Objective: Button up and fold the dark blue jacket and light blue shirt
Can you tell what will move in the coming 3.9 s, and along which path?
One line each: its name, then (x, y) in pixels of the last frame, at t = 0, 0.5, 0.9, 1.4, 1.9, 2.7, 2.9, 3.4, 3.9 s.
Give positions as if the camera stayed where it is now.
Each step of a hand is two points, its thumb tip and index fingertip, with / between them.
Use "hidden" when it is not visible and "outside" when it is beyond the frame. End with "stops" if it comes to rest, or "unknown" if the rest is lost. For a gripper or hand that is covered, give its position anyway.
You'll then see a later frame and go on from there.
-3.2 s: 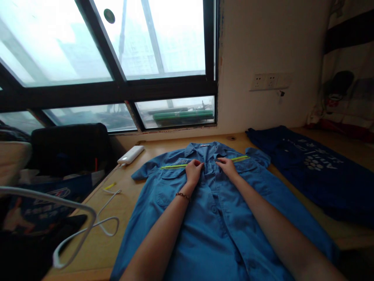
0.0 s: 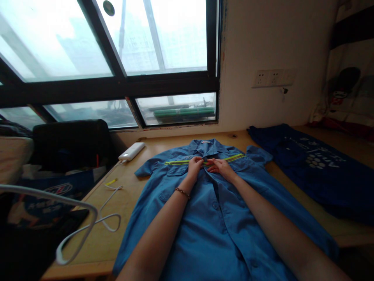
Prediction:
right hand: (212, 159)/(207, 161) (211, 159)/(207, 158) (210, 163)/(207, 158) (209, 165)/(206, 157) stops

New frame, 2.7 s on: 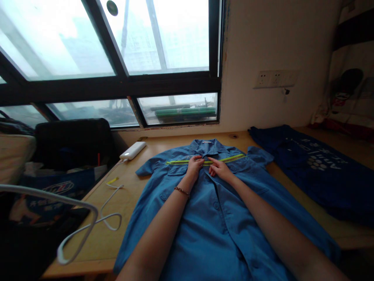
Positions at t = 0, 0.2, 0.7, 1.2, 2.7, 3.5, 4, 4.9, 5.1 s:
left hand: (206, 160)/(201, 157) (206, 160)/(201, 157) (206, 160)/(202, 156) (207, 162)/(204, 157) (204, 160)/(210, 155) (210, 167)/(208, 168) (210, 168)/(208, 167) stops
right hand: (210, 166)/(207, 158) (210, 166)/(207, 158) (210, 166)/(207, 157) (210, 167)/(207, 158) (217, 172)/(212, 169) (216, 167)/(213, 166) (216, 169)/(212, 168) (214, 165)/(209, 169) (215, 164)/(210, 166)

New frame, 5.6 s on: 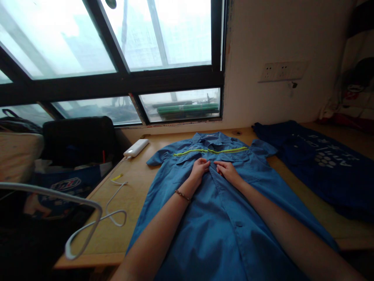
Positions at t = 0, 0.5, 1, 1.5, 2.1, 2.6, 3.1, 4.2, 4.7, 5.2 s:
light blue shirt with yellow stripe: (220, 197) (220, 198) (220, 197) (220, 197) (217, 195) (219, 189) (223, 193) stops
left hand: (212, 163)/(207, 163) (214, 166)/(209, 161) (214, 167)/(212, 165) (211, 164)/(211, 163) (211, 161)/(211, 158) (215, 153)/(215, 150) (221, 176)/(222, 173) (224, 174)/(220, 174) (224, 172)/(220, 172) (222, 170)/(217, 171)
right hand: (217, 166)/(212, 163) (217, 167)/(212, 164) (216, 167)/(212, 165) (217, 166)/(213, 163) (222, 183)/(221, 182) (229, 169)/(227, 172) (233, 168)/(228, 167) (225, 172)/(225, 174) (223, 175)/(224, 175) (225, 176)/(224, 171)

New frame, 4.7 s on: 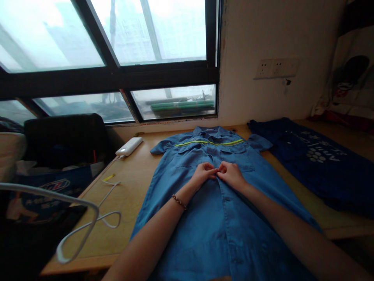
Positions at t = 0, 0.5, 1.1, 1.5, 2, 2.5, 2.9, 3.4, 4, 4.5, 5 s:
right hand: (218, 173)/(219, 172) (221, 173)/(220, 168) (220, 176)/(221, 171) (219, 176)/(221, 171) (217, 167)/(220, 171) (220, 173)/(220, 173) (220, 172)/(219, 172) (220, 172)/(219, 172) (220, 171)/(219, 172) (220, 171)/(220, 173) (221, 181)/(227, 169)

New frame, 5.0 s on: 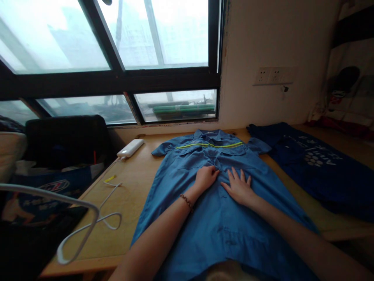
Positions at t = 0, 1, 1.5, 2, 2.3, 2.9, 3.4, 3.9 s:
light blue shirt with yellow stripe: (216, 193) (215, 176) (215, 173) stops
left hand: (219, 172)/(217, 175) (213, 167)/(214, 166) (215, 183)/(217, 170) (214, 180)/(216, 176) (220, 184)/(223, 182) (218, 184)/(217, 183) (216, 179)/(214, 179) (217, 180)/(215, 179)
right hand: (222, 183)/(228, 171) (221, 167)/(222, 158) (217, 179)/(223, 176) (226, 183)/(227, 184) (225, 186)/(228, 186) (219, 180)/(222, 182) (222, 179)/(221, 177) (222, 179)/(220, 178)

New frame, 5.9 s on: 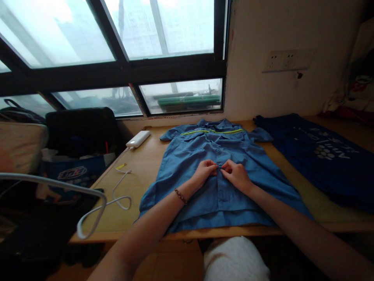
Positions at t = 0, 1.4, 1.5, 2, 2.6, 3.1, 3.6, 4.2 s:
right hand: (223, 170)/(222, 169) (223, 168)/(219, 169) (223, 168)/(219, 170) (222, 167)/(218, 169) (224, 167)/(219, 167) (224, 167)/(220, 166) (217, 194)/(219, 189) (228, 166)/(229, 167)

